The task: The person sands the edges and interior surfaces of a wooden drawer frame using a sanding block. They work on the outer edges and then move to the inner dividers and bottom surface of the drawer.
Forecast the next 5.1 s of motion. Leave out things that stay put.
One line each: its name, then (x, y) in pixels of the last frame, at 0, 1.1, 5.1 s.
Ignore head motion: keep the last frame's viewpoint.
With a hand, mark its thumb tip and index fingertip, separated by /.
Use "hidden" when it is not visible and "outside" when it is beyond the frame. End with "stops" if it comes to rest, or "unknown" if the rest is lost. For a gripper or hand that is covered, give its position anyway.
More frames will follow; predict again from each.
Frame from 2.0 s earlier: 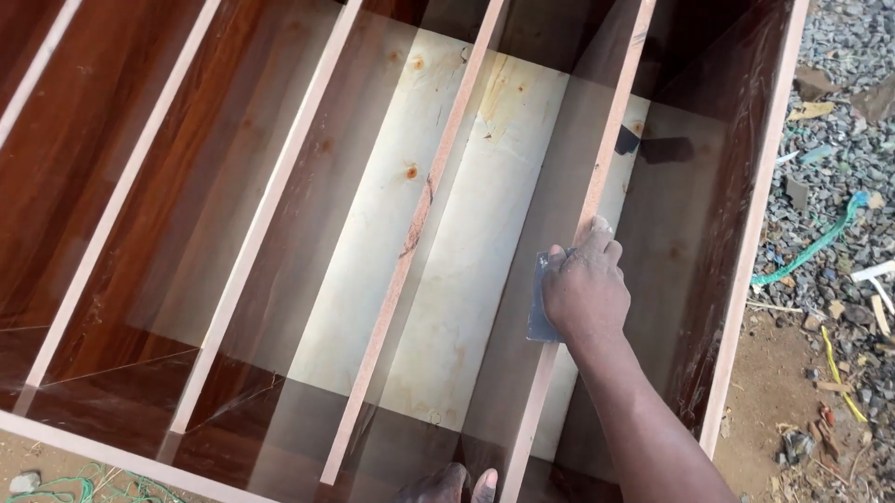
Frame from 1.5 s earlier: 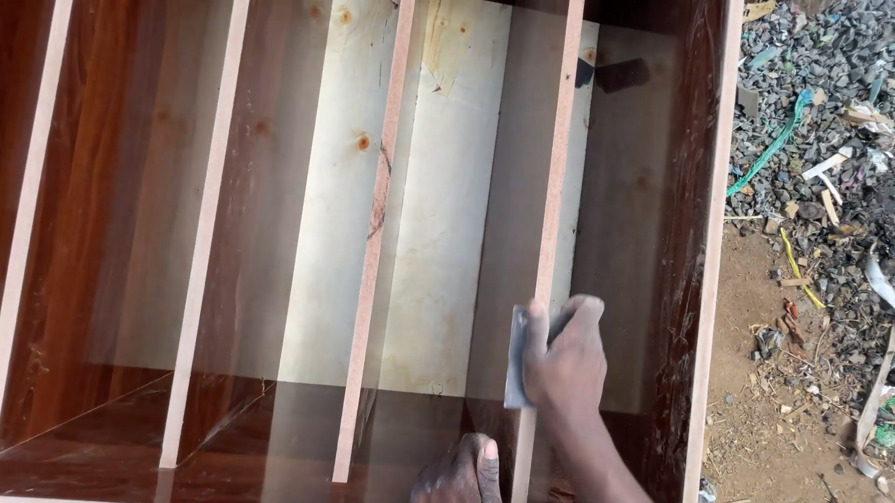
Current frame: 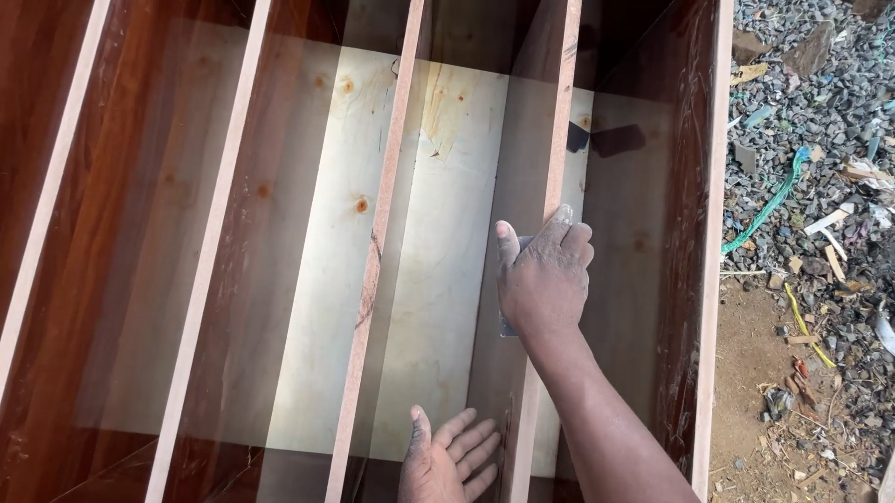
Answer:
grey folded sandpaper pad: (523, 285) (517, 452) (538, 288)
left hand: (410, 409)/(476, 408) (476, 350)/(522, 348) (504, 283)/(519, 307)
right hand: (502, 230)/(568, 213) (505, 411)/(530, 391) (524, 273)/(544, 298)

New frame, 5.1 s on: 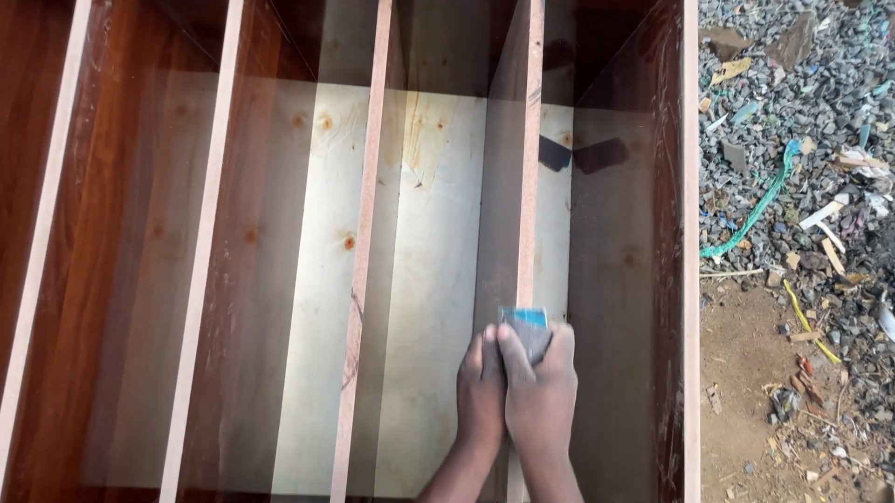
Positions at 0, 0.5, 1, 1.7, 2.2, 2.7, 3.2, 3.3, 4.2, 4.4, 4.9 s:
grey folded sandpaper pad: (522, 342) (533, 364) (517, 492) (536, 423) outside (518, 393) (550, 328) (535, 265) (546, 192) (517, 268) (550, 180)
left hand: (489, 334)/(506, 355) (483, 347)/(503, 369) (408, 490)/(485, 425) outside outside outside/(462, 490) (425, 378)/(487, 369) (434, 372)/(495, 376) (460, 369)/(500, 391) stops
right hand: (506, 329)/(529, 351) (515, 351)/(540, 374) (502, 423)/(544, 376) (529, 466)/(492, 456) outside (552, 406)/(492, 436) (559, 357)/(522, 370) (561, 280)/(516, 306) (551, 208)/(510, 228) (538, 304)/(506, 301) (551, 240)/(521, 221)

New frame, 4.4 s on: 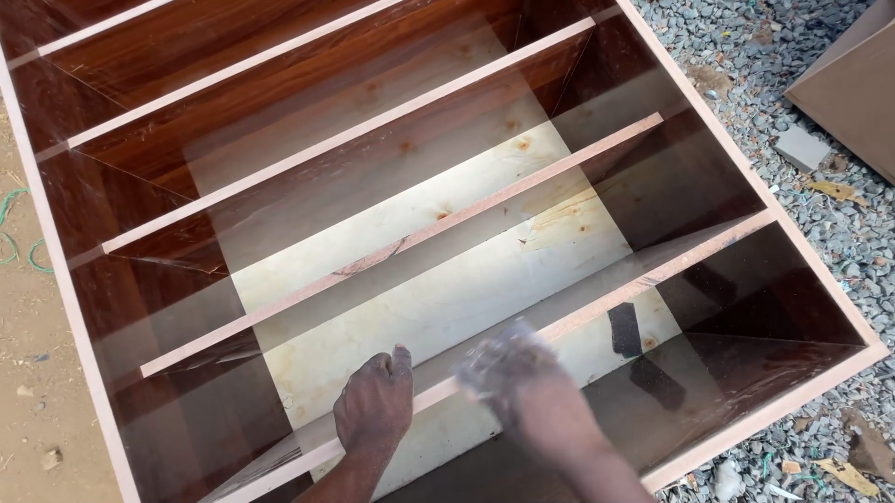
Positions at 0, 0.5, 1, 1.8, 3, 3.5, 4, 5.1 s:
grey folded sandpaper pad: (501, 363) (589, 347) (460, 462) (548, 339) (564, 347) (598, 319) (675, 264) (587, 360)
left hand: (394, 357)/(392, 403) (396, 363)/(396, 407) (398, 367)/(395, 409) (393, 368)/(399, 397) (393, 368)/(399, 391) (418, 348)/(416, 381) (484, 350)/(493, 346) (502, 328)/(512, 348)
right hand: (483, 398)/(470, 370) (542, 379)/(540, 344) (492, 471)/(485, 451) (577, 316)/(589, 336) (552, 397)/(520, 356) (566, 340)/(576, 298) (647, 301)/(620, 288) (600, 361)/(562, 330)

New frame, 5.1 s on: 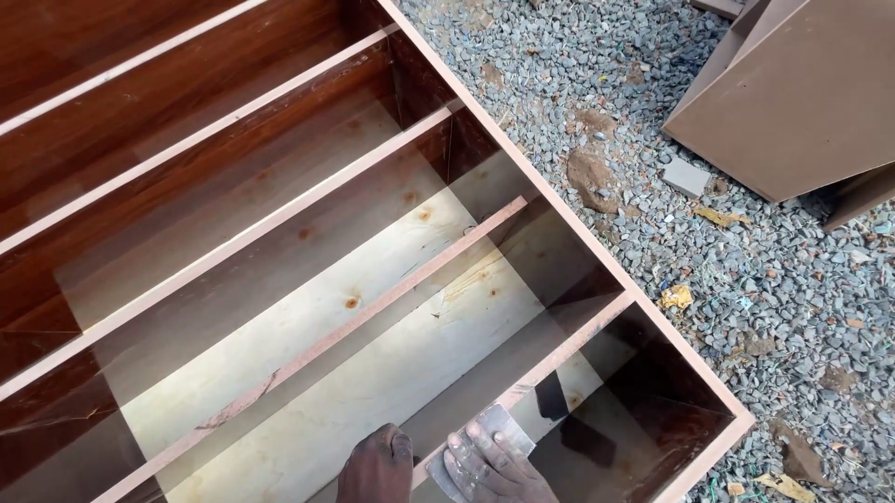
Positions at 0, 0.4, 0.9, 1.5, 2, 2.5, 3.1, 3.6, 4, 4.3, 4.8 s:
grey folded sandpaper pad: (480, 453) (581, 378) (520, 366) (451, 460) (515, 429) (487, 449) (491, 452) (525, 353) (514, 385) (568, 378) (603, 353)
left hand: (392, 431)/(406, 448) (393, 427)/(401, 448) (390, 430)/(396, 446) (402, 414)/(400, 447) (427, 417)/(397, 453) (423, 419)/(397, 454) (415, 420)/(397, 451) (398, 420)/(402, 445) (396, 423)/(394, 445) (400, 423)/(395, 446) (417, 407)/(412, 435)
right hand: (494, 450)/(452, 425) (626, 360)/(617, 368) (561, 334)/(556, 350) (444, 436)/(464, 444) (495, 395)/(497, 405) (483, 403)/(487, 421) (480, 406)/(487, 420) (560, 335)/(559, 349) (516, 358)/(550, 365) (569, 348)/(585, 371) (579, 357)/(585, 329)

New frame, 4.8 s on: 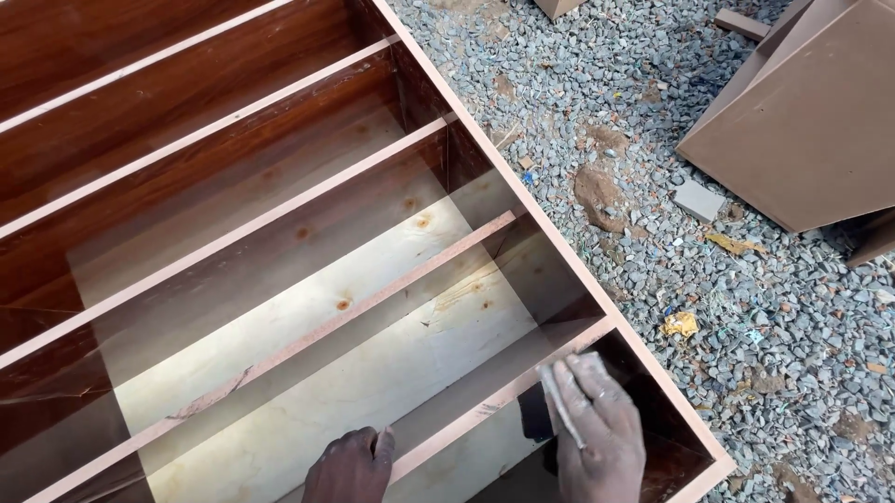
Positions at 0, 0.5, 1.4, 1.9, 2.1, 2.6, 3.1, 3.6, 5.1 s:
grey folded sandpaper pad: (571, 395) (508, 426) (555, 365) (510, 404) (558, 360) (529, 372) (466, 451) (508, 384) (464, 460)
left hand: (387, 430)/(380, 458) (407, 398)/(405, 444) (396, 398)/(416, 443) (389, 393)/(415, 434) (390, 391)/(415, 433) (389, 397)/(416, 439) (391, 399)/(418, 439) (394, 399)/(410, 443) (394, 398)/(409, 438)
right hand: (546, 397)/(554, 367) (481, 447)/(481, 421) (511, 387)/(511, 352) (481, 415)/(481, 373) (486, 383)/(507, 376) (493, 411)/(481, 386) (448, 449)/(464, 411) (594, 352)/(562, 348) (443, 426)/(466, 453)

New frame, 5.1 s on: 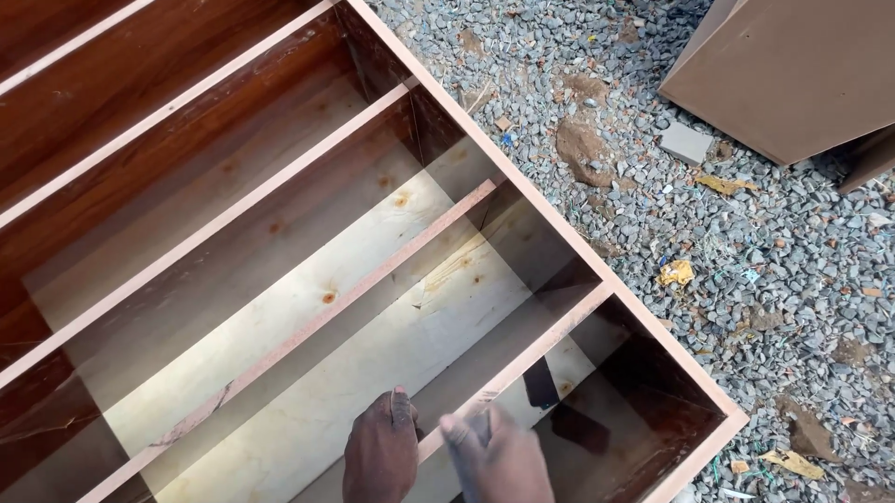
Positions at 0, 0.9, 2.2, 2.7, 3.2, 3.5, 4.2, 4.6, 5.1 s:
grey folded sandpaper pad: (474, 447) (475, 470) (548, 433) (530, 421) (499, 457) (508, 442) (527, 414) (506, 424) (504, 401)
left hand: (393, 393)/(414, 431) (426, 395)/(411, 439) (452, 371)/(448, 424) (448, 368)/(440, 428) (442, 373)/(437, 426) (441, 371)/(438, 426) (431, 382)/(449, 428) (432, 389)/(439, 429) (431, 388)/(436, 426)
right hand: (447, 416)/(475, 439) (465, 414)/(492, 443) (511, 385)/(541, 417) (495, 391)/(528, 424) (482, 410)/(519, 438) (506, 380)/(531, 406) (507, 417)/(489, 404) (479, 448)/(468, 416) (517, 411)/(487, 372)

